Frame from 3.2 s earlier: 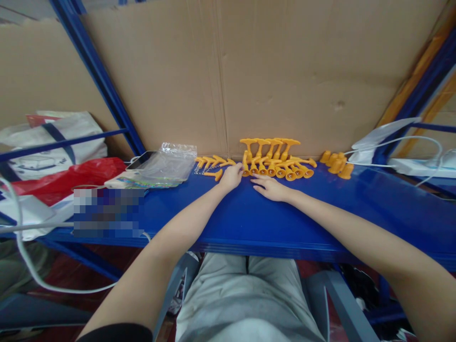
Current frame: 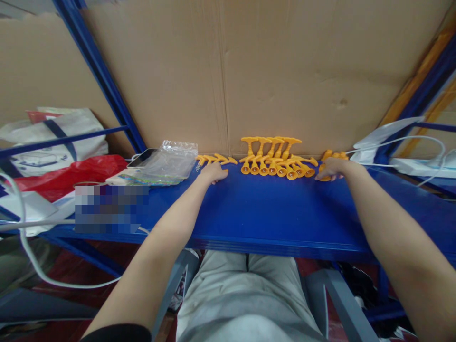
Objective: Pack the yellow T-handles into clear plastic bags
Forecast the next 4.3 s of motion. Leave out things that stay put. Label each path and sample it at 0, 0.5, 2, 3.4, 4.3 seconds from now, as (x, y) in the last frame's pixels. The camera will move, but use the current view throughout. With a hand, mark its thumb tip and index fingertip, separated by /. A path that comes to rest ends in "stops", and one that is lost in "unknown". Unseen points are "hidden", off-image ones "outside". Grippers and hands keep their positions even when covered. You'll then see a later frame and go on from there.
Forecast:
yellow T-handle corkscrew: hidden (243, 165) (250, 171) (246, 168) (243, 167)
yellow plastic sleeve: (323, 176) (295, 164) (274, 169) (267, 167) (266, 165)
left hand: (228, 172)/(222, 176) (240, 172)/(240, 175) (244, 175)/(245, 179) (253, 171)/(249, 168) (249, 170)/(244, 168)
right hand: (315, 177)/(323, 176) (295, 171)/(297, 168) (272, 173)/(268, 169) (269, 169)/(261, 164) (268, 156)/(274, 171)

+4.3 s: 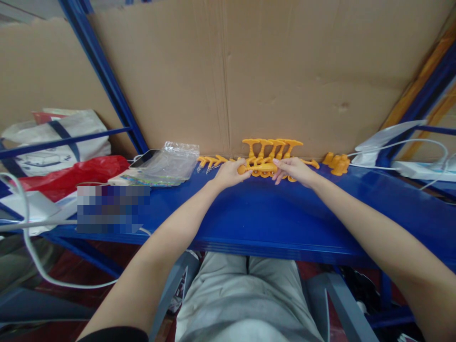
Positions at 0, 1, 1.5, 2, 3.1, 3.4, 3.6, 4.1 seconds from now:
yellow T-handle corkscrew: (244, 169) (244, 168) (246, 169) (244, 169) (288, 158) (287, 163) stops
yellow plastic sleeve: (267, 167) (266, 163) (268, 168) (265, 166) (301, 159) (300, 164) (300, 167) (295, 168)
yellow T-handle corkscrew: hidden hidden hidden hidden (232, 162) (231, 163) (232, 165) (230, 172)
left hand: (250, 171)/(245, 170) (251, 171)/(245, 173) (253, 171)/(246, 173) (251, 172)/(246, 173) (223, 173)/(224, 171) (221, 165)/(223, 167) (222, 161)/(225, 162) (224, 153)/(227, 151)
right hand: (269, 158)/(275, 173) (269, 168)/(270, 166) (268, 159)/(274, 176) (268, 168)/(267, 166) (305, 161)/(301, 152) (304, 168)/(297, 159) (303, 173)/(297, 162) (300, 171)/(295, 164)

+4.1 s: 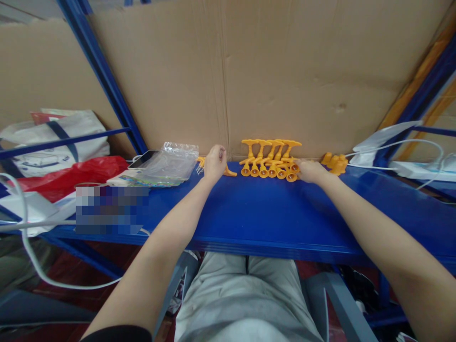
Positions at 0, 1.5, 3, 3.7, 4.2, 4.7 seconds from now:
yellow T-handle corkscrew: (229, 172) (229, 166) (231, 166) (226, 159) stops
yellow plastic sleeve: (338, 168) (338, 168) (338, 168) (337, 168) (336, 167) (323, 171)
left hand: (223, 153)/(226, 152) (228, 170)/(226, 172) (228, 169)/(228, 171) (226, 164)/(224, 164) stops
right hand: (298, 171)/(294, 164) (294, 177)/(287, 163) (291, 173)/(294, 163) (295, 163)/(298, 159) (333, 168)/(336, 161) (316, 166)/(323, 166)

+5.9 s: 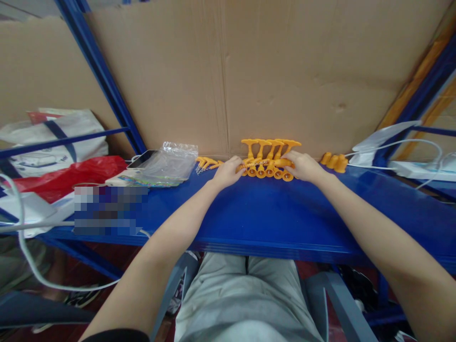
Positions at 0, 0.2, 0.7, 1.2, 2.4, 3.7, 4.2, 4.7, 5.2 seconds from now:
yellow plastic sleeve: (284, 162) (279, 167) (279, 164) (274, 168) (266, 166) stops
right hand: (285, 165)/(279, 159) (283, 169)/(277, 165) (282, 168)/(276, 162) (276, 171)/(269, 165) (270, 170)/(268, 165) (268, 163)/(274, 172) (268, 166)/(273, 173) (270, 157)/(274, 172) (268, 165)/(267, 169)

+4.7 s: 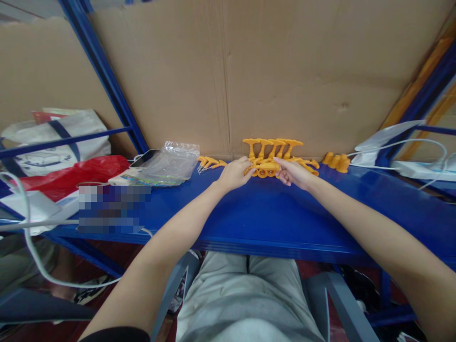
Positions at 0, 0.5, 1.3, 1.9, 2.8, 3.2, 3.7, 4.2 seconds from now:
yellow T-handle corkscrew: (253, 167) (251, 167) (273, 152) (278, 163) stops
yellow plastic sleeve: (269, 166) (266, 167) (289, 154) (288, 164) stops
yellow T-handle corkscrew: (219, 164) (219, 164) (221, 164) (222, 164) (230, 167) (232, 176) stops
left hand: (253, 168)/(251, 171) (251, 169)/(250, 171) (232, 167)/(232, 155) (223, 171)/(219, 166) (229, 171)/(229, 173) (232, 170)/(233, 173) (229, 176)/(233, 174) (229, 175)/(232, 172)
right hand: (272, 156)/(275, 172) (270, 165)/(268, 168) (284, 155)/(288, 148) (285, 166)/(287, 161) (283, 173)/(287, 163) (282, 172)/(287, 161) (299, 154)/(302, 152) (331, 169)/(337, 159)

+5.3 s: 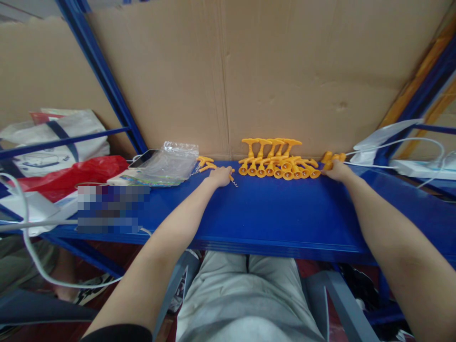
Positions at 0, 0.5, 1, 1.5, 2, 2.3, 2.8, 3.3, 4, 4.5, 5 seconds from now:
yellow T-handle corkscrew: (232, 178) (231, 178) (236, 166) (244, 168) (246, 167) (248, 166) (247, 170) (246, 168) stops
yellow plastic sleeve: (330, 165) (326, 165) (303, 150) (272, 170) (269, 168) (268, 165) (269, 170) (270, 167) (268, 165) stops
left hand: (228, 174)/(230, 173) (227, 175)/(230, 175) (232, 168)/(238, 166) (238, 170)/(243, 167) (240, 168)/(243, 165) (251, 169)/(249, 164) (253, 173)/(249, 168) (250, 170)/(247, 166) stops

